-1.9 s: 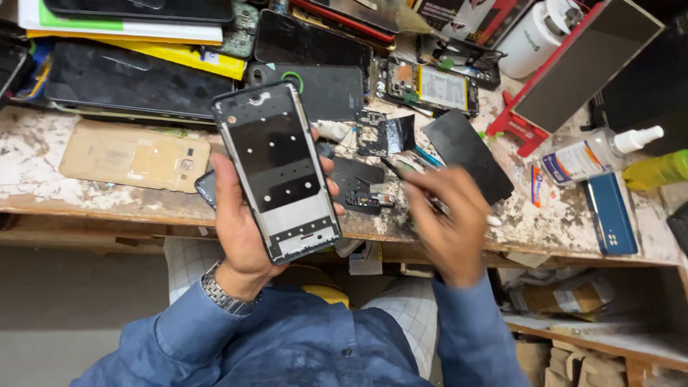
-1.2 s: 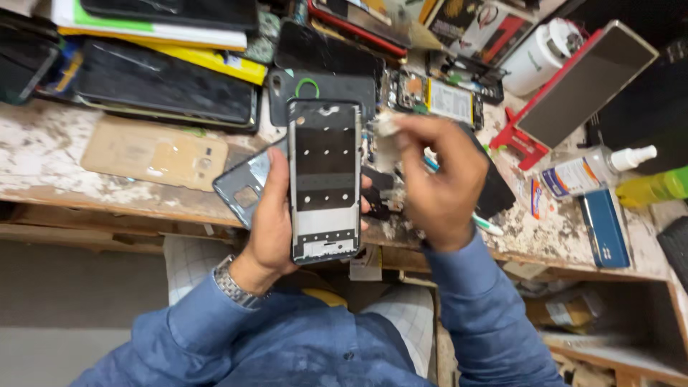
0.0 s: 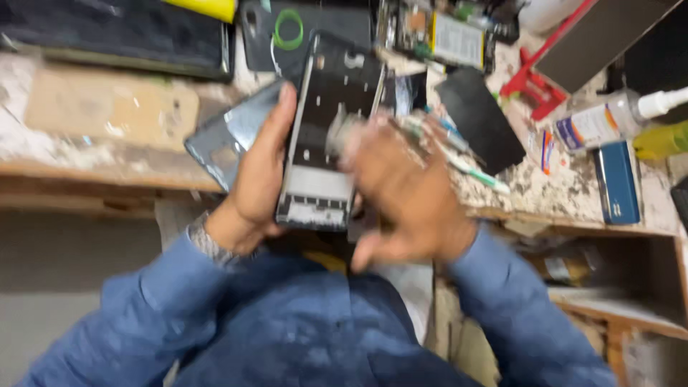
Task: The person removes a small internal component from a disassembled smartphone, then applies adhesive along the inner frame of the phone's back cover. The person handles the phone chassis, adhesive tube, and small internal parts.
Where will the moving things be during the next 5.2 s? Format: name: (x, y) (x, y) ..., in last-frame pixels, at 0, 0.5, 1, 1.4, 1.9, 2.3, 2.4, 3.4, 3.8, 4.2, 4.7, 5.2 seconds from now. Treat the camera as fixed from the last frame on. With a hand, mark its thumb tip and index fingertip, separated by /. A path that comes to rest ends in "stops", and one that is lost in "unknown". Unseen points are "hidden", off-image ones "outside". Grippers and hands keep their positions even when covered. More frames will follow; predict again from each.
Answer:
black and silver phone chassis: (329, 131) (331, 130) (313, 126) (310, 127) (323, 126) (321, 133) (326, 137) (336, 162) (328, 159) (329, 149) (334, 158) (343, 159)
small white cleaning cloth: (346, 133) (351, 157) (299, 213) (295, 215) (392, 212) (351, 227) (334, 224) (376, 130) (333, 122) (350, 163) (337, 101) (313, 194)
left hand: (286, 100)/(360, 128) (278, 98)/(353, 113) (257, 95)/(341, 103) (256, 99)/(338, 104) (264, 97)/(349, 104) (263, 100)/(347, 105) (267, 102)/(349, 107) (284, 118)/(354, 134) (278, 124)/(332, 123) (278, 109)/(347, 121) (294, 128)/(350, 142) (292, 123)/(357, 138)
right hand: (354, 281)/(348, 183) (356, 275)/(360, 183) (311, 310)/(310, 227) (297, 307)/(297, 233) (406, 227)/(422, 209) (366, 232)/(372, 220) (348, 228)/(354, 216) (392, 131)/(388, 93) (337, 140)/(328, 90) (357, 174)/(346, 146) (351, 116)/(342, 90) (333, 220)/(316, 197)

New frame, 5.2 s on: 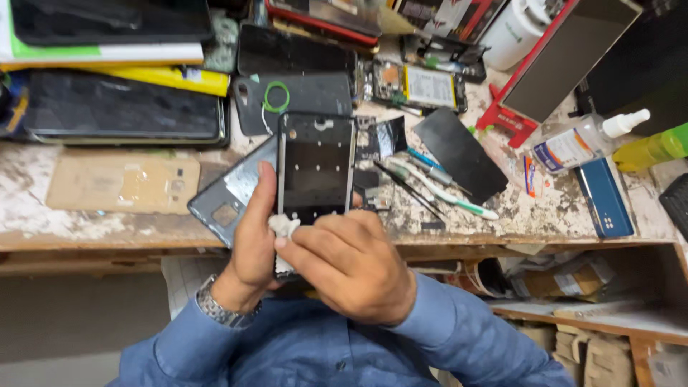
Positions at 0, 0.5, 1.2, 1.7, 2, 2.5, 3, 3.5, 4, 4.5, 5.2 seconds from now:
black and silver phone chassis: (315, 193) (264, 182) (257, 209) (273, 220) (273, 222) (274, 233) (264, 236) (265, 235) (260, 228) (202, 214) (75, 239)
small white cleaning cloth: (284, 231) (424, 160) (432, 166) (432, 166) (432, 166) (432, 166) (432, 166) (432, 166) (432, 166) hidden hidden
small phone circuit board: (354, 200) (354, 200) (354, 191) (350, 183) (344, 185) (343, 186) (347, 188) (347, 185) (352, 181) (326, 157) hidden
left hand: (263, 165)/(327, 173) (194, 171)/(293, 151) (259, 207)/(283, 198) (270, 216)/(282, 194) (273, 219)/(281, 196) (272, 223)/(277, 193) (265, 223)/(270, 201) (263, 223)/(269, 195) (258, 217)/(266, 191) (192, 200)/(197, 171) (70, 246)/(30, 194)
right hand: (307, 253)/(288, 233) (435, 165)/(436, 160) (366, 183)/(369, 171) (354, 174)/(358, 170) (351, 174)/(357, 170) (349, 173)/(359, 169) (357, 167)/(365, 161) (357, 167)/(364, 162) (359, 170)/(367, 163) (337, 121)/(342, 108) outside

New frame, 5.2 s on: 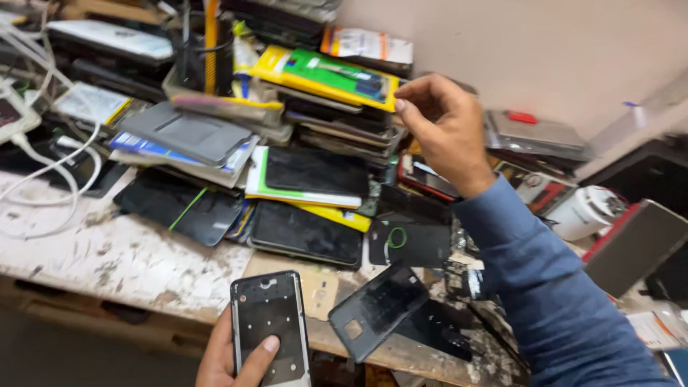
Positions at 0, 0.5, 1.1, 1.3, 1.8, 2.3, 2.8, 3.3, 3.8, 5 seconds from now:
black and silver phone chassis: (271, 339) (265, 335) (267, 345) (269, 346) (273, 347) (277, 350) (275, 346) (274, 346) (274, 347) (258, 105)
yellow adhesive tube: (244, 59) (244, 59) (256, 30) (253, 15) outside (267, 21) (267, 10) (274, 39) (265, 44) (310, 89)
blue adhesive tube cap: (244, 85) (244, 85) hidden hidden hidden (260, 71) (243, 54) (270, 83) (259, 89) (307, 142)
left hand: (270, 344)/(254, 300) (266, 336)/(251, 288) (266, 355)/(246, 307) (270, 356)/(254, 312) (279, 364)/(256, 313) (285, 362)/(256, 309) (282, 355)/(246, 307) (279, 354)/(246, 308) (277, 355)/(247, 310) (254, 87)/(265, 72)
right hand: (395, 104)/(395, 99) (312, 112)/(308, 105) (254, 76)/(255, 57) (240, 52)/(251, 47) (264, 16)/outside (262, 28)/(278, 31) (258, 8)/(274, 7) (272, 31)/outside (264, 41)/outside (319, 83)/(300, 53)

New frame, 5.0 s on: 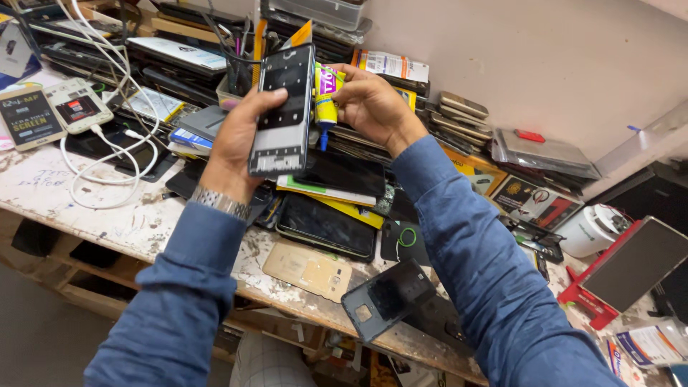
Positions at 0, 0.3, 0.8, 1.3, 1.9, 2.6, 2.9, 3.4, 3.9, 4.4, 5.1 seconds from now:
black and silver phone chassis: (283, 110) (298, 94) (309, 117) (297, 148) (293, 157) (442, 342) (465, 352) (459, 365) (422, 342) (456, 361) (445, 349)
yellow adhesive tube: (327, 97) (359, 119) (460, 243) (526, 362) (529, 373) (494, 330) (514, 354) (513, 360) (578, 357) (527, 354) (508, 368)
blue adhesive tube cap: (324, 141) (352, 162) (440, 298) outside outside (445, 332) (462, 349) (462, 354) (422, 327) (443, 353) (447, 362)
left hand: (280, 94)/(289, 82) (296, 79)/(301, 79) (305, 92)/(303, 94) (311, 140)/(314, 134) (309, 148)/(310, 135) (454, 344)/(452, 328) (472, 352)/(468, 344) (464, 355)/(461, 353) (421, 330)/(422, 330) (442, 355)/(446, 353) (441, 361)/(447, 362)
right hand: (334, 93)/(318, 68) (365, 119)/(352, 93) (475, 251)/(455, 206) (543, 364)/(517, 314) (551, 378)/(525, 330) (507, 335)/(513, 320) (533, 350)/(507, 348) (530, 351)/(512, 355) (605, 352)/(582, 349) (547, 356)/(522, 345) (522, 378)/(525, 367)

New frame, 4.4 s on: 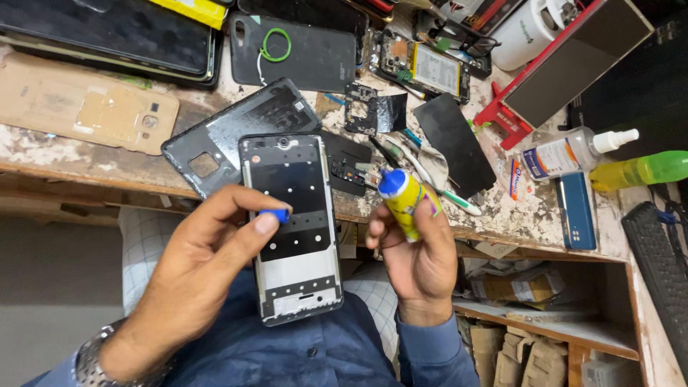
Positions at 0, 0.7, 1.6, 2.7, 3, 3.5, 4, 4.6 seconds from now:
black and silver phone chassis: (291, 228) (284, 209) (314, 192) (293, 228) (298, 240) (304, 268) (300, 296) (293, 269)
yellow adhesive tube: (406, 201) (375, 223) (361, 210) (280, 268) (290, 278) (285, 314) (270, 337) (272, 313)
blue adhesive tube cap: (275, 216) (287, 225) hidden (114, 134) stops
left hand: (266, 223)/(279, 217) (269, 228)/(286, 225) (66, 124)/(17, 59) (299, 274)/(297, 250) (315, 296)/(309, 266) (302, 344)/(304, 310) (287, 365)/(287, 336) (285, 336)/(290, 312)
right hand: (430, 202)/(404, 189) (387, 236)/(398, 219) (372, 221)/(386, 202) (372, 235)/(376, 221) (348, 244)/(337, 232) (347, 308)/(345, 289) (340, 335)/(344, 320) (326, 307)/(336, 286)

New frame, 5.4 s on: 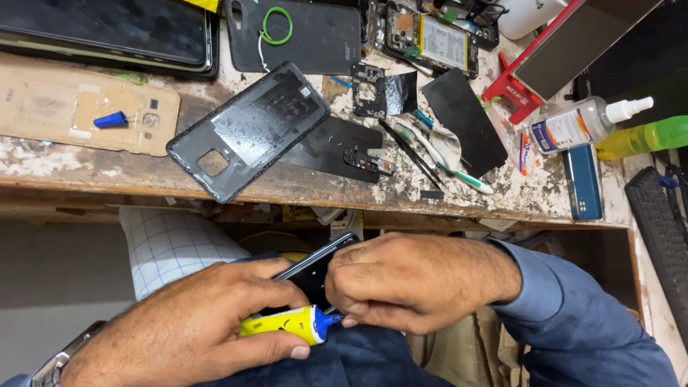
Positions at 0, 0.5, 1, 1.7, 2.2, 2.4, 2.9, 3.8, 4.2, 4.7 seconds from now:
black and silver phone chassis: (312, 282) (307, 266) (298, 263) (290, 273) (321, 191) (372, 153) (349, 206) (353, 235) (357, 240) (359, 243)
yellow adhesive tube: (285, 324) (287, 308) (275, 303) (264, 310) (311, 244) (375, 203) (492, 217) (447, 201) (413, 203) (405, 201)
left hand: (303, 353)/(304, 323) (308, 332)/(312, 310) (298, 321)/(299, 298) (269, 323)/(277, 288) (304, 241)/(320, 214) (368, 199)/(384, 178) (328, 204)/(297, 118) (301, 205)/(382, 207) (308, 209)/(380, 211) (312, 212)/(373, 209)
right hand: (351, 321)/(358, 309) (354, 300)/(384, 283) (477, 219)/(510, 214) (540, 200)/(556, 180) (579, 240)/(548, 219) (397, 270)/(428, 210) (506, 249)/(508, 229) (447, 224)/(476, 213) (416, 221)/(448, 211) (405, 218)/(437, 208)

